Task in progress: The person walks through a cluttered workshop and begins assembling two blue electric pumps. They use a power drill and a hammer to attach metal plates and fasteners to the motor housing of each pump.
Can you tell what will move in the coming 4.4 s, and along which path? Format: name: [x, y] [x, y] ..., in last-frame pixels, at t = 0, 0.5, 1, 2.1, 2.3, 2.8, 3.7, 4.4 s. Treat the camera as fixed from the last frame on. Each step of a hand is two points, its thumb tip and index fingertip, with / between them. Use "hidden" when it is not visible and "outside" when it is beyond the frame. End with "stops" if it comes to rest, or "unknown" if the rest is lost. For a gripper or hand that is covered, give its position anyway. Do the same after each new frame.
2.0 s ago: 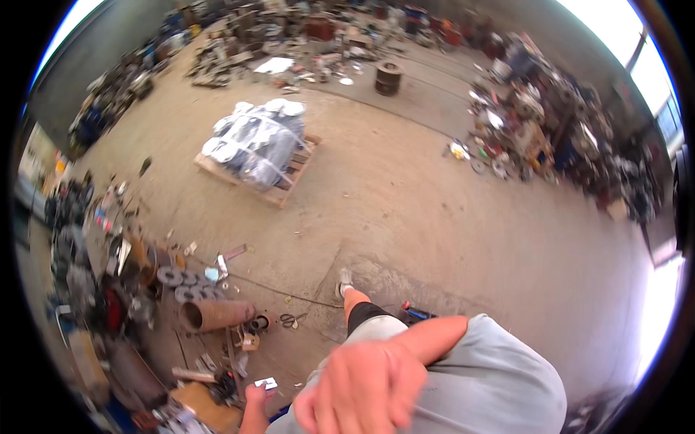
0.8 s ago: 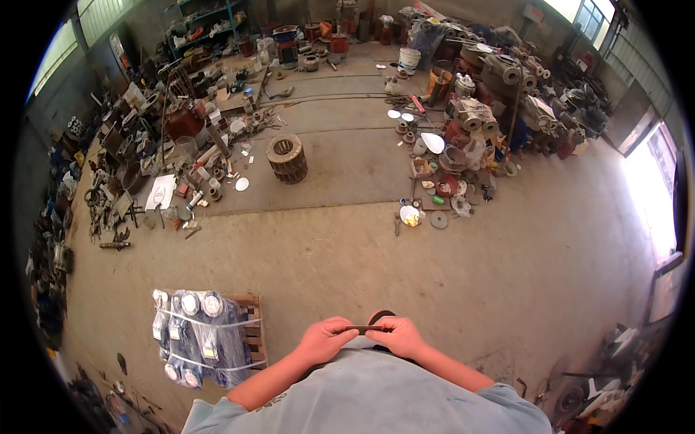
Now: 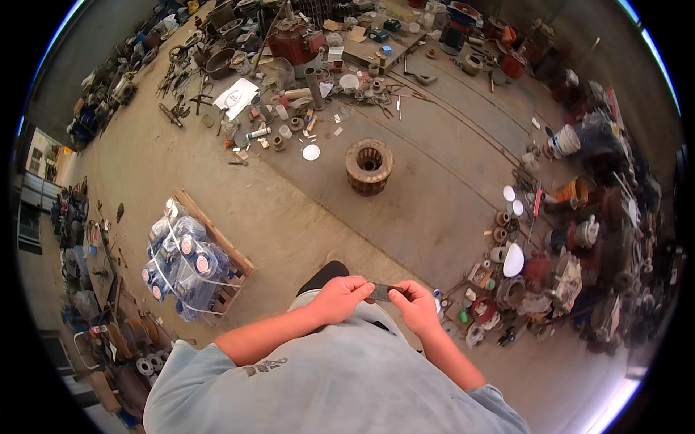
small dark metal nameplate: [382, 292] [425, 181] [425, 119] [360, 110] [314, 134] [204, 155] [173, 113] [201, 128]
left hand: [370, 287]/[372, 296] [412, 172]/[416, 185] [413, 114]/[420, 124] [347, 115]/[359, 118] [302, 142]/[315, 144] [195, 161]/[203, 159] [172, 112]/[173, 113] [203, 119]/[201, 127]
right hand: [390, 292]/[389, 290] [453, 232]/[447, 231] [466, 162]/[461, 167] [450, 124]/[442, 132] [381, 109]/[373, 106] [205, 139]/[206, 151] [171, 111]/[176, 113] [217, 122]/[221, 120]

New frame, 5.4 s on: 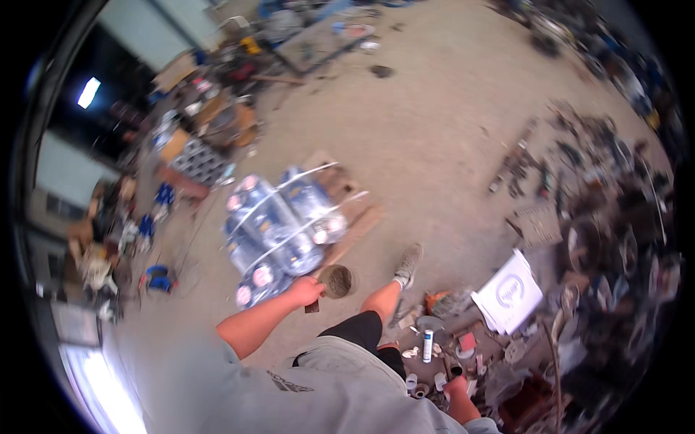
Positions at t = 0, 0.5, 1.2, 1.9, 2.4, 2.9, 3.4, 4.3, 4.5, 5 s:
small dark metal nameplate: [312, 306] [238, 396] [206, 403] [177, 344] [143, 292] [122, 263] [127, 251] [152, 237] [155, 238] [156, 242]
clear plastic cup of rivets: [335, 281] [225, 376] [194, 387] [169, 330] [137, 280] [118, 254] [124, 241] [148, 227] [151, 228] [150, 233]
wooden-handled hammer: hidden hidden hidden [175, 233] [158, 213] [146, 198] [131, 195] [168, 187] stops
left hand: [323, 287]/[320, 293] [231, 385]/[237, 389] [201, 396]/[205, 398] [176, 341]/[177, 344] [141, 288]/[144, 292] [122, 261]/[123, 261] [127, 248]/[129, 250] [153, 234]/[154, 235] [156, 235]/[157, 236] [156, 240]/[157, 241]
right hand: [441, 388]/[450, 385] [380, 360]/[391, 359] [232, 323]/[237, 328] [172, 239]/[174, 240] [151, 225]/[151, 227] [142, 200]/[142, 201] [126, 197]/[128, 198] [164, 190]/[166, 188] [163, 190]/[165, 184] [162, 203]/[164, 196]

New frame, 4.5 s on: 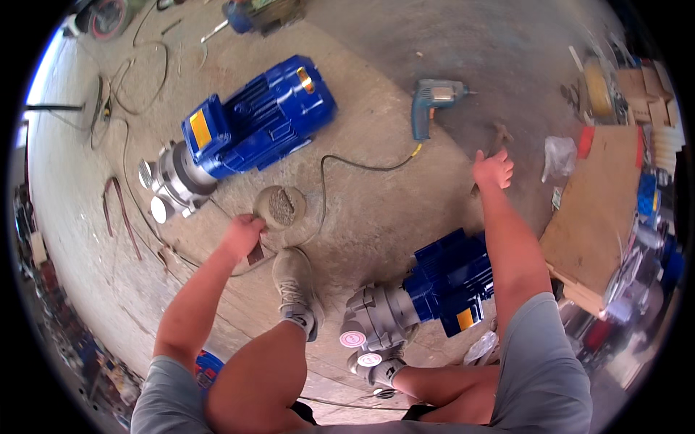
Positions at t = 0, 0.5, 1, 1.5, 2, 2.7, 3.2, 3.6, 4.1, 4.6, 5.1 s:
small dark metal nameplate: [255, 253] [246, 274] [252, 272] [259, 278] hidden hidden [281, 262] [282, 230] [276, 214] [273, 180] [272, 150]
clear plastic cup of rivets: [280, 207] [258, 229] [250, 238] [238, 233] stops
blue-grey corded power drill: [434, 98] [446, 96] [401, 155] [379, 177] [362, 184] stops
left hand: [266, 222]/[267, 231] [249, 244]/[252, 254] [246, 246]/[251, 253] [255, 248]/[258, 261] [300, 265]/[292, 250] [258, 345]/[251, 347] [245, 203]/[263, 205] [219, 204]/[256, 200] [250, 216]/[253, 208] [256, 186]/[256, 182] [259, 171]/[255, 159]
right hand: [481, 150]/[504, 153] [418, 120]/[450, 116] [402, 200]/[415, 173] [373, 227]/[384, 202] [312, 208]/[308, 215] [302, 362]/[312, 341] [286, 293]/[292, 265] [292, 232]/[293, 222] [295, 210]/[298, 202] [290, 173]/[295, 170] [288, 147]/[291, 136]

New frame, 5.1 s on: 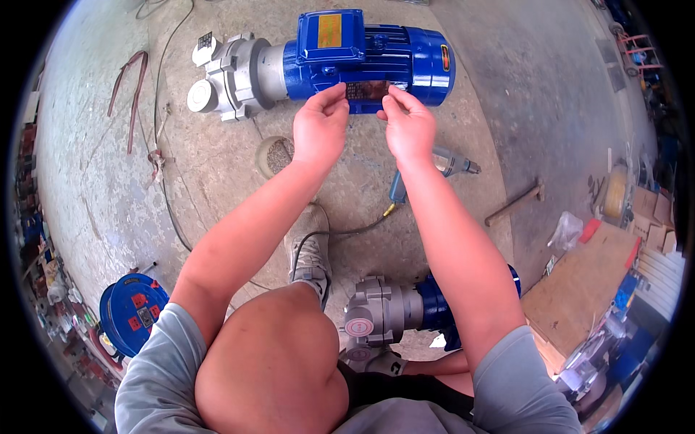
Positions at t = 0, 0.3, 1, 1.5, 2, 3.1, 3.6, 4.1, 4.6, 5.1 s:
blue-grey corded power drill: [439, 164] [439, 164] [439, 164] [439, 164] [439, 164] [439, 164] [439, 164] [428, 162] [433, 163] [466, 196]
left hand: [346, 102]/[343, 89] [345, 98]/[340, 85] [344, 95]/[338, 81] [345, 96]/[339, 79] [344, 98]/[340, 79] [363, 146]/[370, 108] [360, 122]/[364, 82] [358, 122]/[360, 82] [358, 125]/[368, 83] [361, 122]/[368, 83]
right hand: [386, 96]/[388, 88] [384, 95]/[385, 87] [383, 90]/[384, 82] [383, 89]/[384, 83] [382, 88]/[383, 82] [383, 79]/[384, 85] [383, 83]/[386, 90] [399, 177]/[430, 194] [397, 175]/[426, 181] [412, 241]/[440, 222]

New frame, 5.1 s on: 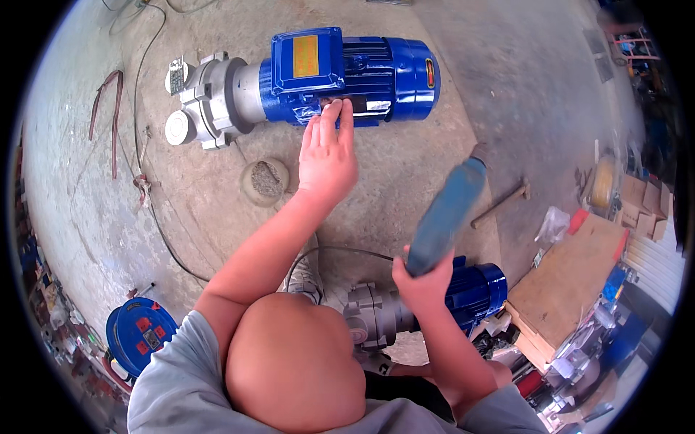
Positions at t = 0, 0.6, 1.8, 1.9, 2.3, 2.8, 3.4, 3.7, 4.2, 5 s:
small dark metal nameplate: [343, 105] [342, 107] [344, 110] [344, 110] [343, 113] [343, 115] [349, 117] stops
blue-grey corded power drill: [448, 213] [370, 198] [371, 188] [370, 188] [370, 189] [372, 191] [371, 195] stops
left hand: [341, 143]/[346, 103] [352, 145]/[343, 105] [352, 150]/[344, 109] [352, 150]/[345, 109] [345, 150]/[344, 112] [338, 151]/[343, 113] stops
right hand: [398, 257]/[424, 237] [360, 267]/[377, 233] [357, 252]/[369, 233] [357, 250]/[369, 237] [358, 249]/[367, 235] [360, 249]/[368, 234] [358, 252]/[366, 233] stops

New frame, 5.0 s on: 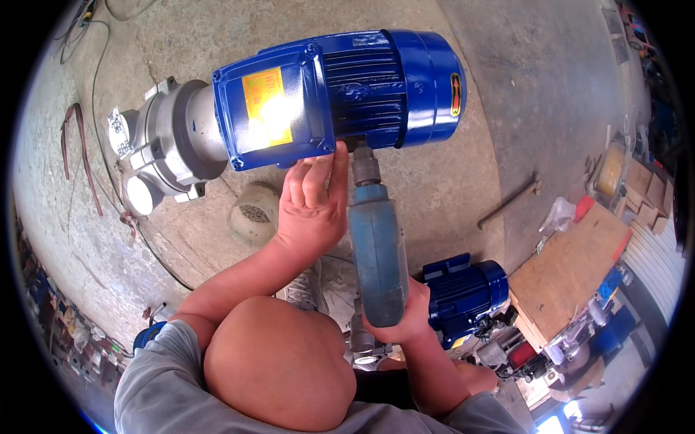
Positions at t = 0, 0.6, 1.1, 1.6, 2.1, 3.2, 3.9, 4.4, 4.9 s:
blue-grey corded power drill: [378, 247] [378, 247] [377, 246] [378, 245] [378, 245] [376, 240] [442, 221] [441, 218] [453, 220]
right hand: [366, 306]/[372, 285] [370, 305]/[375, 286] [368, 307]/[374, 284] [369, 307]/[376, 283] [369, 304]/[377, 281] [368, 301]/[374, 284] [399, 244]/[432, 236] [400, 241]/[432, 235] [382, 176]/[350, 142]

